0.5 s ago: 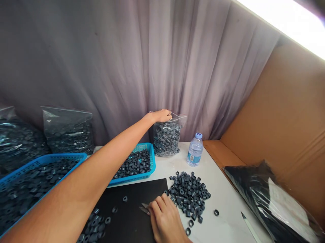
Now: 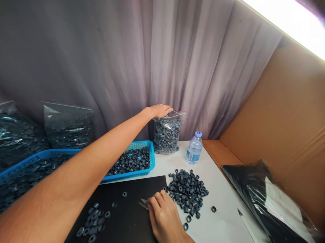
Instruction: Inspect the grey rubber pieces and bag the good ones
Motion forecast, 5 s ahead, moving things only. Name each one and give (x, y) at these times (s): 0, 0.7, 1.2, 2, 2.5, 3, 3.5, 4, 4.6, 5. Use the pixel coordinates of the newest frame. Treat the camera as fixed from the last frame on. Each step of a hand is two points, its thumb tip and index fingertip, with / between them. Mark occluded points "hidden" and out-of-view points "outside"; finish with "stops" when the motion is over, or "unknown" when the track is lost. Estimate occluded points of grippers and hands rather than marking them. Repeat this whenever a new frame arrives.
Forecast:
pink-handled thread snips: (145, 204) (146, 207) (145, 211) (150, 210) (157, 206) (146, 220) (145, 222) stops
grey rubber ring: hidden hidden (140, 225) (135, 231) (133, 214) (136, 219) (136, 222) (134, 224) stops
left hand: (174, 112)/(171, 112) (160, 145)/(160, 146) (138, 237)/(146, 217) (138, 236)/(143, 224) (129, 214)/(137, 207) (133, 221)/(136, 214) (133, 221)/(138, 216) (132, 224)/(138, 221) (133, 223)/(136, 231) (133, 223)/(137, 228)
right hand: (153, 204)/(148, 206) (154, 208)/(148, 208) (147, 224)/(147, 221) (155, 216)/(155, 207) (158, 216)/(154, 209) (155, 227)/(144, 210) (155, 227)/(145, 210) (155, 228)/(145, 211) stops

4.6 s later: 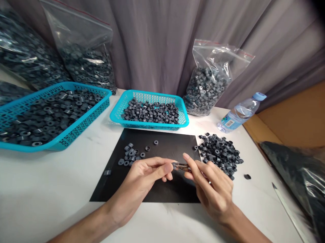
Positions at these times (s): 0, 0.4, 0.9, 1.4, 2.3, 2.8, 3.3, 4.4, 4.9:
pink-handled thread snips: (184, 167) (184, 167) (185, 169) (185, 169) (186, 168) (185, 169) (186, 170) (185, 167) (195, 167)
left hand: (173, 164)/(175, 171) (173, 164)/(176, 169) (174, 165)/(175, 174) (175, 166)/(176, 178) (173, 166)/(177, 170) (175, 167)/(177, 174) (176, 168)/(178, 174) (176, 165)/(178, 167) (176, 168)/(178, 169)
right hand: (190, 172)/(189, 157) (190, 173)/(189, 157) (190, 174)/(189, 158) (191, 173)/(191, 158) (194, 173)/(190, 157) (192, 173)/(189, 157) (193, 171)/(189, 158) (192, 171)/(187, 156) (184, 173)/(181, 161)

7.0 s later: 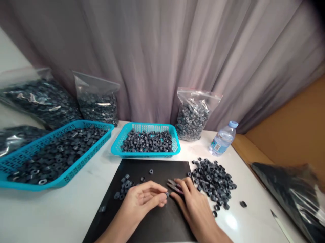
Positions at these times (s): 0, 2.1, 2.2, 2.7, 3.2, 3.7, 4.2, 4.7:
pink-handled thread snips: (175, 187) (167, 195) (168, 195) (169, 197) (169, 198) hidden hidden hidden
grey rubber ring: (167, 194) hidden (132, 180) (155, 191) (155, 200) (151, 199) (143, 197) (136, 194)
right hand: (176, 192)/(174, 182) (176, 197)/(170, 187) (177, 197)/(169, 187) (178, 198)/(168, 190) (178, 200)/(168, 189) (162, 192)/(153, 176) (149, 186)/(145, 186) (147, 188)/(146, 187)

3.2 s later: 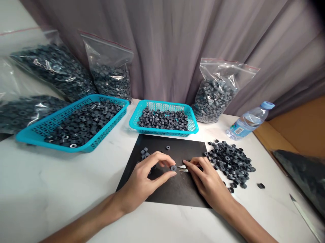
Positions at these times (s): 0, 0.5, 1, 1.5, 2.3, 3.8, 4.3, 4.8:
pink-handled thread snips: (184, 169) hidden hidden hidden hidden (190, 173) stops
grey rubber ring: (173, 168) (170, 167) (161, 164) (154, 162) hidden hidden hidden hidden
handful of grey rubber rings: hidden hidden hidden hidden hidden (146, 167) (150, 169) (140, 156)
left hand: (173, 172)/(174, 164) (168, 173)/(173, 164) (149, 143)/(153, 148) (155, 153)/(162, 158) (158, 157)/(165, 161) (155, 151)/(169, 159) (157, 155)/(166, 162) (147, 145)/(151, 152)
right hand: (192, 172)/(182, 161) (177, 163)/(169, 149) (165, 157)/(160, 157) (165, 157)/(163, 157) (167, 159)/(163, 151) (168, 163)/(165, 154) (162, 161)/(157, 161) (160, 160)/(157, 160)

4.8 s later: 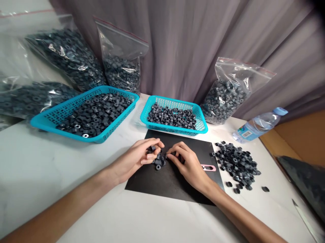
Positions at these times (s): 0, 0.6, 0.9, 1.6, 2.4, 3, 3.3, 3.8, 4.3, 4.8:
handful of grey rubber rings: (152, 149) (157, 160) (152, 151) (149, 148) (158, 155) (159, 158) (159, 157) (154, 150) (154, 151) (158, 161)
grey rubber ring: hidden hidden hidden (167, 158) (172, 150) (171, 152) hidden hidden hidden hidden
left hand: (159, 139)/(163, 146) (170, 147)/(175, 160) (163, 142)/(166, 146) (159, 138)/(158, 143) (174, 154)/(174, 159) (168, 146)/(171, 156) (164, 144)/(169, 153) (162, 142)/(160, 151) (162, 142)/(164, 151) (167, 145)/(171, 154)
right hand: (170, 155)/(167, 155) (174, 152)/(171, 156) (174, 151)/(170, 150) (170, 158)/(171, 161) (177, 150)/(176, 153) (174, 153)/(174, 155) (170, 154)/(166, 152) (163, 165)/(163, 163) (168, 162)/(168, 166) (177, 155)/(175, 156)

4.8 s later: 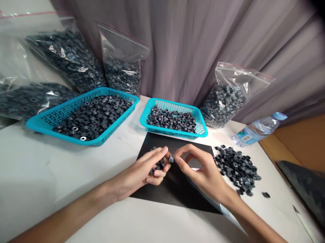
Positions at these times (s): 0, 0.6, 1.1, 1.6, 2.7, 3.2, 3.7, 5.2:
handful of grey rubber rings: (158, 166) (158, 166) (158, 163) (157, 162) (158, 162) (158, 161) (145, 145) (147, 149)
grey rubber ring: hidden (180, 155) (175, 153) (173, 154) (175, 158) hidden hidden hidden
left hand: (168, 149)/(172, 158) (169, 151)/(174, 161) (168, 149)/(173, 160) (165, 148)/(173, 161) (164, 149)/(174, 157) (163, 149)/(170, 154) (152, 139)/(151, 143) (155, 140)/(155, 148)
right hand: (178, 160)/(176, 161) (183, 157)/(181, 153) (177, 157)/(175, 156) (177, 156)/(173, 156) (178, 160)/(176, 155) (180, 155)/(174, 151) (163, 172)/(160, 172) (156, 169)/(152, 169)

